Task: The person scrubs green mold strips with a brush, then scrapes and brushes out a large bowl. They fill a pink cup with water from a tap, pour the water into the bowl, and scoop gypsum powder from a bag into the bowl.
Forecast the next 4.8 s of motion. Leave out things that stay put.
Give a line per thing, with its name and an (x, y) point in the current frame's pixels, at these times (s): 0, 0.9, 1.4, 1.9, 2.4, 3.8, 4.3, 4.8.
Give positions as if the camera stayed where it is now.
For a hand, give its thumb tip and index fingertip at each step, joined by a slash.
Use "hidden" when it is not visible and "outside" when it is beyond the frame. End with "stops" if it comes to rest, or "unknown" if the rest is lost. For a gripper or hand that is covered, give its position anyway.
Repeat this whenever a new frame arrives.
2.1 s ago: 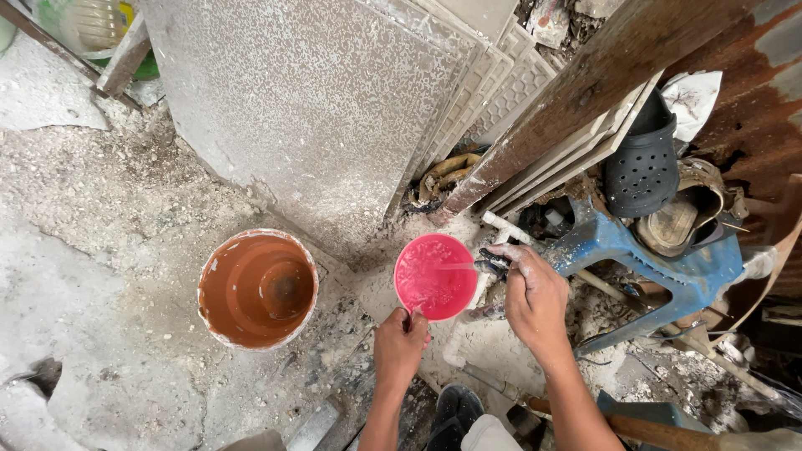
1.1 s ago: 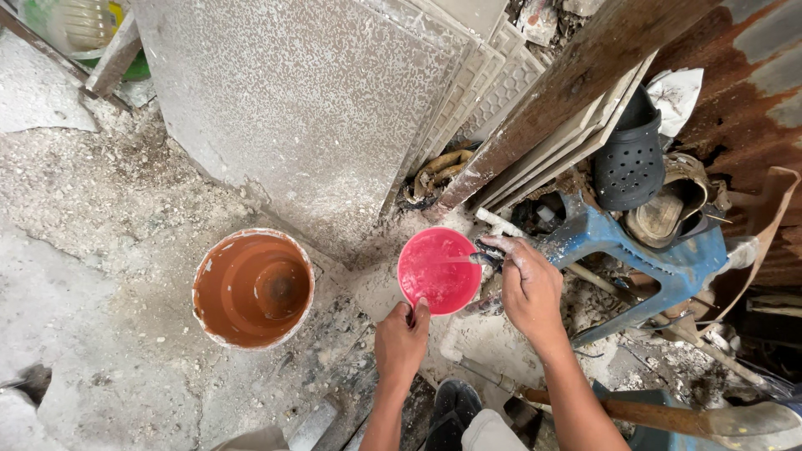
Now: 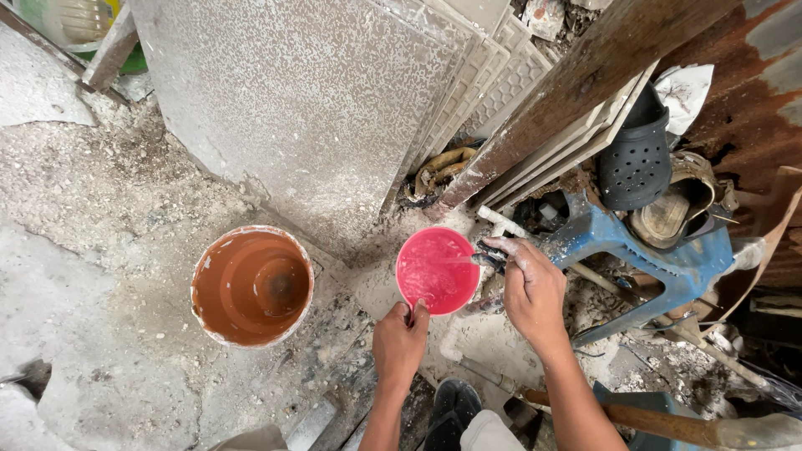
pink plastic cup with handle: (437, 271) (441, 271) (441, 271) (441, 272) (441, 273) (439, 272) (439, 272) (421, 270)
left hand: (421, 306)/(419, 329) (422, 306)/(417, 326) (422, 309)/(420, 327) (423, 309)/(421, 327) (425, 310)/(421, 327) (421, 309)/(417, 328) (420, 311)/(418, 329) (402, 307)/(398, 328)
right hand: (519, 263)/(492, 240) (518, 262)/(493, 241) (518, 264)/(493, 244) (522, 267)/(495, 243) (523, 265)/(495, 242) (523, 265)/(494, 246) (521, 268)/(495, 265) (526, 273)/(510, 287)

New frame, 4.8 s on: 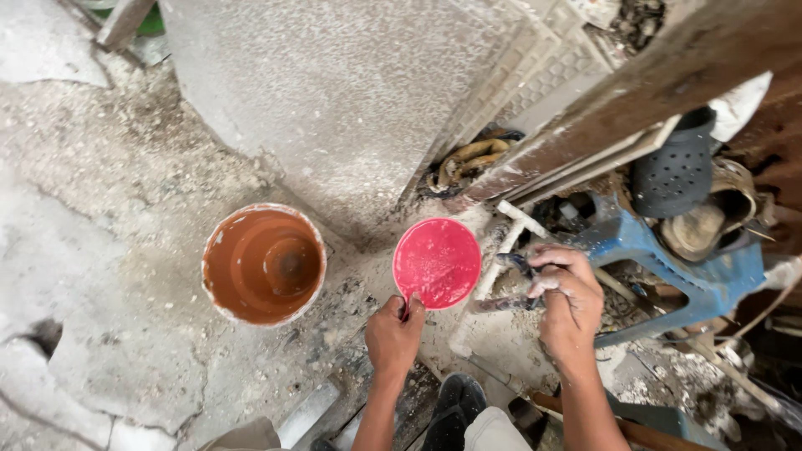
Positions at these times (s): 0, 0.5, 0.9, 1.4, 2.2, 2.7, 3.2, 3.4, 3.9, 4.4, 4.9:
pink plastic cup with handle: (437, 263) (321, 267) (241, 305) (212, 326) (199, 302) (286, 256) (471, 279) (473, 273) (467, 270) (453, 270) (458, 269)
metal tap with dark handle: (524, 262) (544, 273) (544, 273) (544, 273) (544, 273) (544, 273) (540, 270) (540, 264) (523, 260) (518, 257) (516, 254)
left hand: (415, 300)/(409, 321) (318, 308)/(328, 334) (256, 341)/(257, 356) (237, 358)/(232, 374) (247, 334)/(235, 339) (311, 304)/(303, 296) (457, 324)/(441, 321) (458, 318)/(445, 318) (451, 314)/(438, 318) (438, 310)/(428, 320) (441, 307)/(428, 318)
right hand: (553, 278)/(534, 290) (426, 302)/(417, 315) (326, 295)/(325, 287) (310, 300)/(312, 287) (365, 288)/(360, 281) (506, 335)/(490, 306) (524, 262)/(539, 246) (523, 246)/(538, 245) (525, 253)/(524, 241) (544, 249)/(533, 233) (539, 257)/(522, 231)

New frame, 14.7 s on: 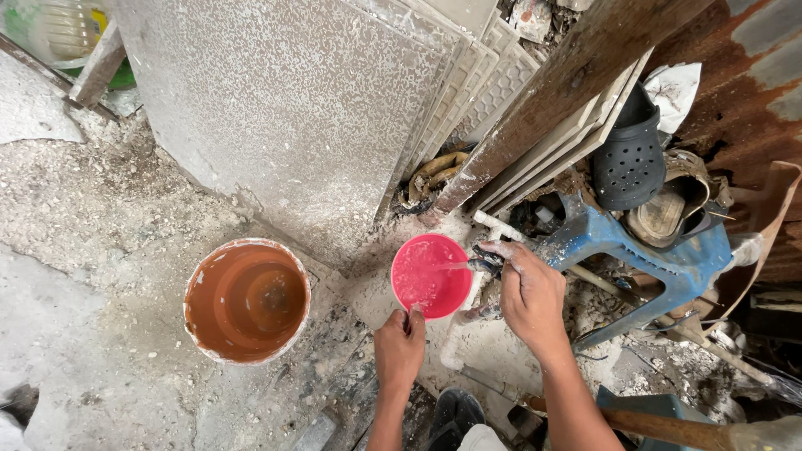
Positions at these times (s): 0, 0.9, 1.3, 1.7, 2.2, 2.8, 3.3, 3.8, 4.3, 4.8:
right hand: (514, 266)/(487, 244) (514, 263)/(487, 241) (515, 262)/(490, 242) (516, 264)/(490, 242) (516, 265)/(489, 243) (517, 266)/(490, 244) (520, 267)/(492, 244) (521, 268)/(492, 245) (520, 269)/(492, 256) (517, 279)/(504, 293)

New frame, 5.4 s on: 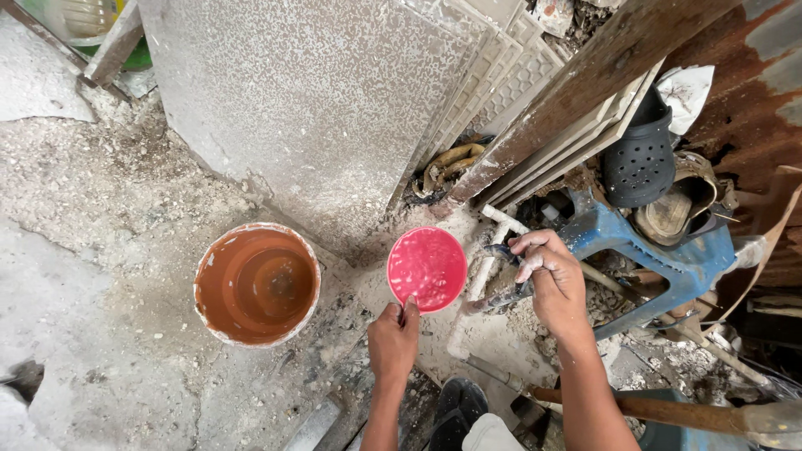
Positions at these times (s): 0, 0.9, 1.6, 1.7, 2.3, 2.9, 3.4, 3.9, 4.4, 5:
pink plastic cup with handle: (427, 269) (335, 274) (227, 322) (215, 329) (164, 349) (197, 301) (332, 250) (459, 258) stops
metal tap with dark handle: (514, 254) (530, 256) (530, 256) (530, 256) (530, 256) (530, 256) (530, 256) (519, 247) (521, 237) (516, 238)
left hand: (411, 304)/(412, 328) (328, 313)/(331, 344) (251, 358)/(254, 372) (243, 363)/(242, 377) (221, 369)/(215, 385) (247, 343)/(230, 341) (341, 301)/(338, 299) (446, 312)/(432, 310) (456, 314)/(444, 312) (451, 311)/(438, 308)
right hand: (530, 259)/(520, 276) (476, 325)/(466, 335) (327, 316)/(320, 312) (323, 317)/(316, 314) (323, 310)/(318, 311) (363, 294)/(357, 281) (545, 265)/(532, 249) (504, 247)/(512, 230) (502, 230)/(515, 218) (501, 232)/(514, 222)

